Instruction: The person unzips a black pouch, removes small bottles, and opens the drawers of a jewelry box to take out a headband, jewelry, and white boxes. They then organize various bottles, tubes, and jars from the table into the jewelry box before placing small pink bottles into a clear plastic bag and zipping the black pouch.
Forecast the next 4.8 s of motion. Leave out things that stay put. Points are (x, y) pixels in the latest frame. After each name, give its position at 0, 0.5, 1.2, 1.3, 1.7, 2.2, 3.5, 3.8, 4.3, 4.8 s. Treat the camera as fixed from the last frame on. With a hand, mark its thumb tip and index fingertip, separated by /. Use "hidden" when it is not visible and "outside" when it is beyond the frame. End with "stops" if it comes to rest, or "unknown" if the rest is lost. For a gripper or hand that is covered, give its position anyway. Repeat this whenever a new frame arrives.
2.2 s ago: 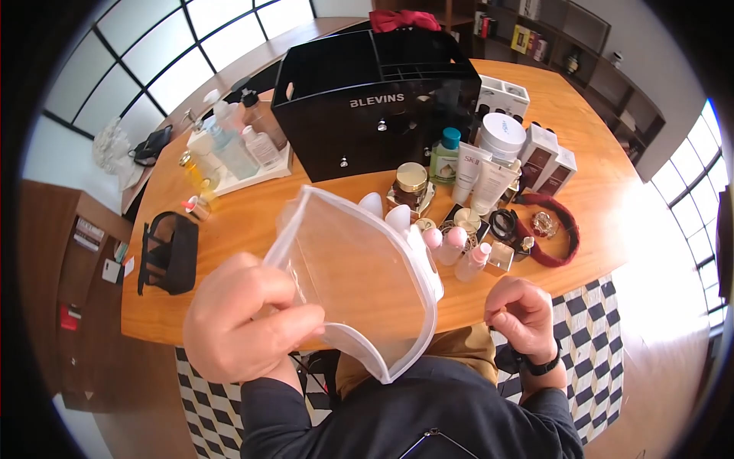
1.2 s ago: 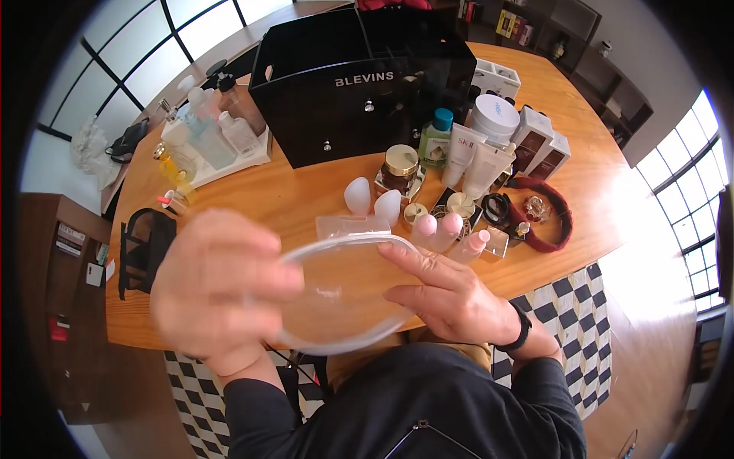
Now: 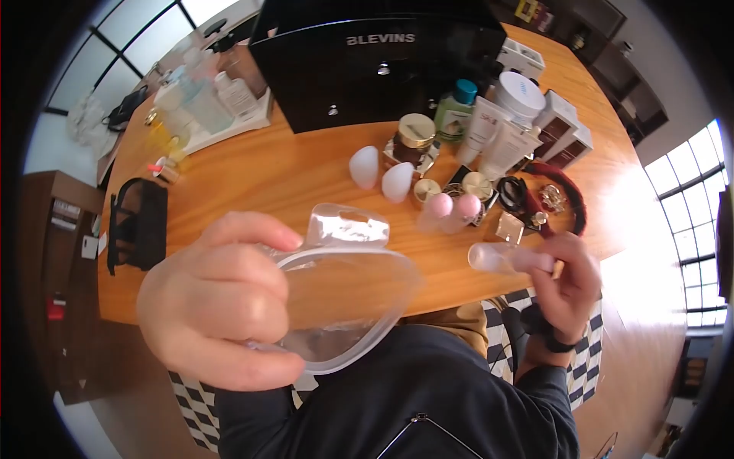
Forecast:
clear plastic zip bag: (338, 298) (323, 296) (330, 293) (330, 292) (323, 294) (298, 294) (313, 305) (297, 300) (317, 313) (310, 311)
small pink spray bottle: (510, 258) (349, 293) (354, 272) (357, 271) (342, 275) hidden (339, 289) (341, 291) (345, 294) (339, 297)
small bottle with round pink cap: (462, 212) (462, 212) (462, 214) (460, 215) (485, 242) (338, 294) (320, 302) (320, 304) stops
small bottle with round pink cap: (435, 211) (435, 211) (435, 211) (435, 211) (435, 211) (435, 211) (456, 291) (301, 315) (295, 291) (292, 294)
frosted squeeze tube with pink cap: (397, 181) (397, 181) (397, 181) (397, 181) (397, 181) (397, 181) (397, 181) (397, 181) (397, 181) (393, 199)
left hand: (277, 358)/(283, 370) (276, 357)/(278, 360) (270, 358)/(276, 360) (271, 359)/(276, 362) (265, 355)/(267, 358) (263, 354)/(267, 352) (262, 363)/(260, 374) (264, 360)/(262, 372) (260, 369)/(256, 373) (260, 362)/(259, 367)
right hand: (533, 266)/(541, 255) (400, 307)/(387, 289) (481, 225)/(478, 200) (474, 227)/(470, 201) (506, 251)/(513, 233) (374, 323)/(354, 308) (478, 307)/(495, 282) (358, 342)/(333, 333) (430, 188)/(408, 161) (419, 206)/(403, 189)

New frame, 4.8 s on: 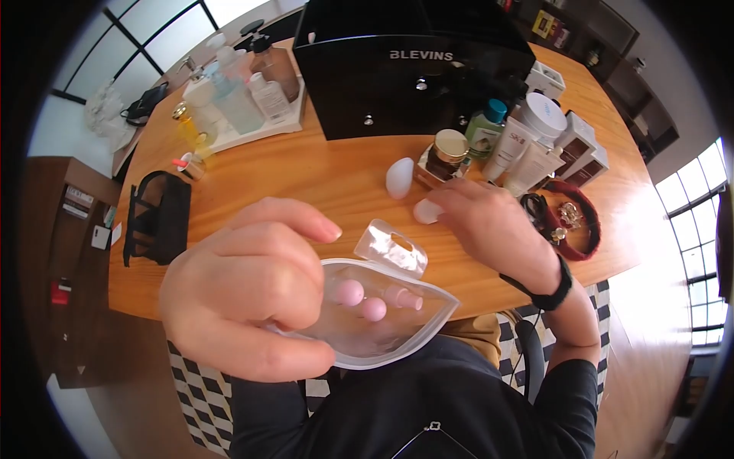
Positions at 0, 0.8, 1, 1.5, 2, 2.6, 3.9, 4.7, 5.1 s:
clear plastic zip bag: (373, 308) (350, 290) (358, 319) (366, 359) (354, 301) (340, 297) (424, 230) (414, 224) (420, 227)
small pink spray bottle: (396, 296) (363, 287) (389, 311) (394, 352) (387, 339) (377, 323) (452, 244) (455, 244) (470, 244)
small bottle with round pink cap: (367, 309) (347, 305) (360, 324) (366, 361) (356, 347) (345, 330) (424, 253) (424, 246) (440, 266)
small bottle with round pink cap: (345, 293) (340, 265) (350, 284) (362, 328) (362, 291) (351, 288) (393, 235) (396, 228) (424, 227)
frosted squeeze tube with pink cap: (428, 210) (324, 302) (327, 315) (331, 343) (320, 312) (312, 315) (370, 255) (373, 248) (387, 247)
frosted squeeze tube with pink cap: (399, 177) (399, 177) (399, 177) (399, 190) (444, 304) (305, 284) (364, 234) (363, 226) (358, 241)
left hand: (318, 358)/(316, 363) (323, 344)/(316, 344) (291, 365)/(285, 378) (287, 388)/(275, 402) (287, 329)/(273, 342) (264, 323)/(254, 323) (363, 208)/(408, 154) (392, 276)/(371, 192) (399, 280)/(378, 222)
right hand: (454, 217)/(441, 200) (430, 286)/(399, 275) (454, 174)/(440, 163) (421, 196)/(406, 188) (486, 301)/(497, 264) (420, 364)/(417, 319) (511, 221)/(508, 195) (452, 270)/(448, 238) (471, 254)/(462, 230)

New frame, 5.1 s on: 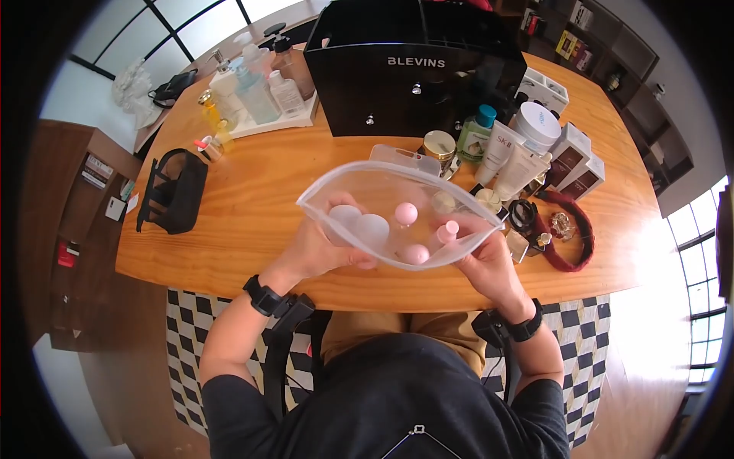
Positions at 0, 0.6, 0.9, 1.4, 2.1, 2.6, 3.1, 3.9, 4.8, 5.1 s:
clear plastic zip bag: (399, 215) (404, 214) (402, 217) (403, 222) (410, 232) (408, 230) (402, 229) (410, 234) (404, 226) (408, 212)
small pink spray bottle: (445, 234) (455, 235) (450, 234) (458, 234) (462, 243) (459, 248) (456, 246) (461, 250) (458, 242) (463, 226)
small bottle with round pink cap: (414, 252) (424, 235) (422, 241) (430, 231) (435, 243) (432, 248) (425, 243) (434, 243) (429, 239) (436, 223)
small bottle with round pink cap: (405, 217) (406, 217) (398, 231) (402, 234) (409, 240) (404, 244) (399, 240) (406, 240) (404, 238) (409, 219)
frosted squeeze tube with pink cap: (369, 232) (381, 238) (377, 240) (377, 233) (384, 239) (380, 240) (374, 240) (385, 238) (379, 236) (384, 219)
frosted squeeze tube with pink cap: (343, 223) (355, 231) (353, 233) (352, 229) (358, 232) (353, 233) (349, 235) (361, 234) (354, 232) (361, 214)
left hand: (374, 260)/(362, 207) (372, 258)/(377, 206) (365, 261)/(391, 199) (366, 253)/(384, 224) (320, 230)/(330, 203) (309, 209)/(313, 200) (301, 203)/(303, 201) (304, 205)/(301, 201) (317, 195)/(318, 192) (314, 179)/(318, 177)
right hand: (445, 243)/(441, 222) (432, 259)/(433, 231) (429, 252)/(439, 221) (432, 254)/(437, 229) (485, 239)/(489, 225) (499, 232)/(507, 219) (494, 224)/(499, 220) (494, 233)/(502, 227) (481, 219)/(487, 216) (482, 205)/(488, 203)

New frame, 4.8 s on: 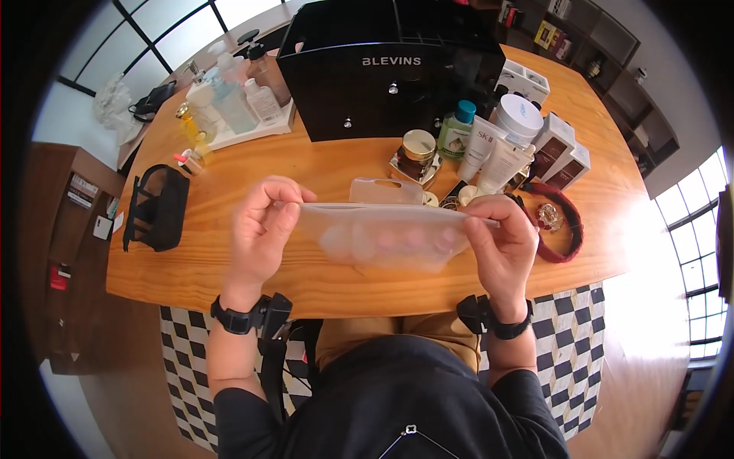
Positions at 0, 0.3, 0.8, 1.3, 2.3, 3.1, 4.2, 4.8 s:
clear plastic zip bag: (387, 232) (387, 218) (353, 174) (326, 198) (345, 190) (344, 190) (354, 191) (231, 147)
small pink spray bottle: (443, 244) (447, 228) (419, 180) (383, 209) (387, 198) hidden (390, 202) (258, 146)
small bottle with round pink cap: (413, 243) (419, 226) (388, 184) (350, 212) (363, 196) (363, 193) (364, 196) (238, 152)
small bottle with round pink cap: (387, 243) (391, 224) (357, 183) (321, 208) (337, 197) (338, 195) (337, 198) (221, 155)
frosted squeeze tube with pink cap: (361, 243) (366, 226) (330, 191) (297, 209) (315, 198) (317, 195) (315, 200) hidden
frosted squeeze tube with pink cap: (336, 241) (341, 223) (305, 186) (272, 203) (293, 196) (296, 191) (298, 200) hidden
left hand: (296, 206)/(297, 203) (291, 190)/(296, 187) (257, 143)/(261, 140) (237, 156)/(238, 151) (274, 157)/(271, 160) (284, 158)/(280, 158) (305, 157)/(304, 157) (189, 123)/(190, 122)
right hand: (465, 218)/(472, 215) (465, 204)/(472, 201) (436, 142)/(438, 139) (398, 170)/(402, 165) (399, 171)/(402, 167) (390, 173)/(388, 165) (402, 172)/(411, 156) (400, 178)/(405, 167)

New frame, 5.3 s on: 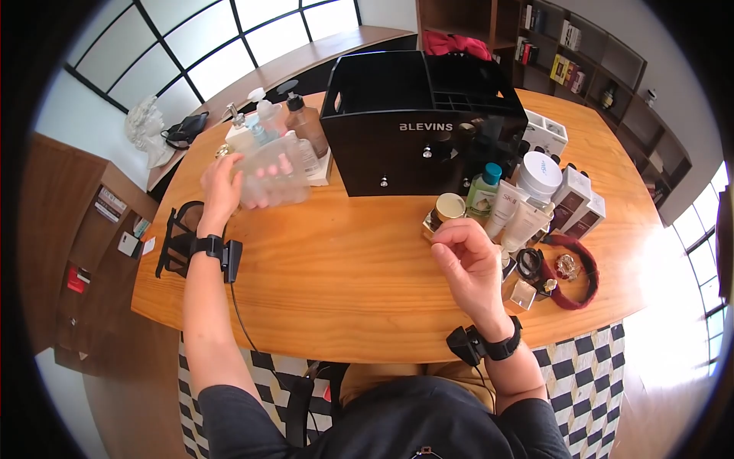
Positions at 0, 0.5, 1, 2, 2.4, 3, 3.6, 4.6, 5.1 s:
clear plastic zip bag: (275, 174) (276, 172) (238, 161) stops
brown jar with gold lid: (447, 211) (447, 211) (447, 211) (447, 211) (447, 211) (449, 217) (390, 85) (412, 63) (410, 75)
left hand: (237, 171)/(239, 156) (235, 153)/(237, 141) (355, 172)/(344, 156) (388, 207)/(388, 196) (408, 215)/(405, 194) (454, 237)/(470, 208) (394, 95)/(393, 74) (410, 66)/(406, 55) (374, 81)/(372, 78)
right hand: (433, 249)/(435, 243) (421, 256)/(423, 252) (428, 246)/(428, 246) (648, 237)/(645, 234) (634, 248)/(631, 246) (631, 254)/(629, 245) (635, 253)/(633, 251) (639, 247)/(637, 248) (677, 137)/(672, 149)

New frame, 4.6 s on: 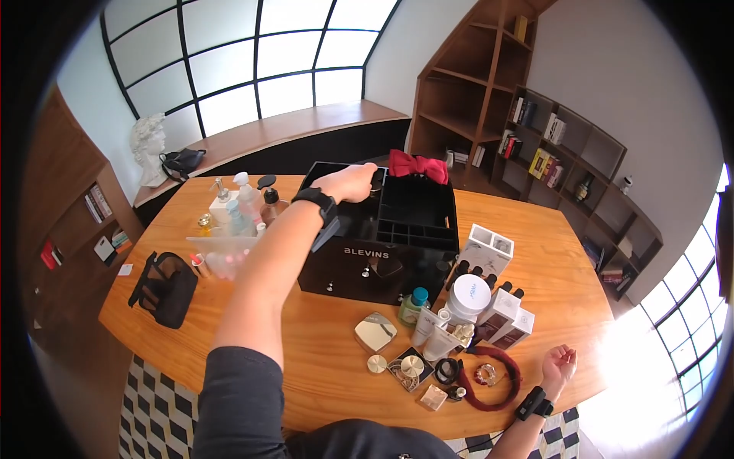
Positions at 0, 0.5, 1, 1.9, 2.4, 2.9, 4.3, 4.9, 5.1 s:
small jar with gold lid: (412, 367) (412, 367) (412, 367) (412, 367) (401, 349) (386, 323) (360, 200) stops
left hand: (369, 187)/(371, 173) (334, 202)/(334, 196) (332, 212)/(328, 210) stops
right hand: (576, 350)/(573, 351) (596, 279)/(584, 293) (364, 196)/(360, 190) (358, 267)/(358, 253) (412, 374)/(408, 369) (394, 325)/(379, 307) (371, 213)/(364, 211) (376, 228)/(368, 225) (357, 236)/(357, 233)

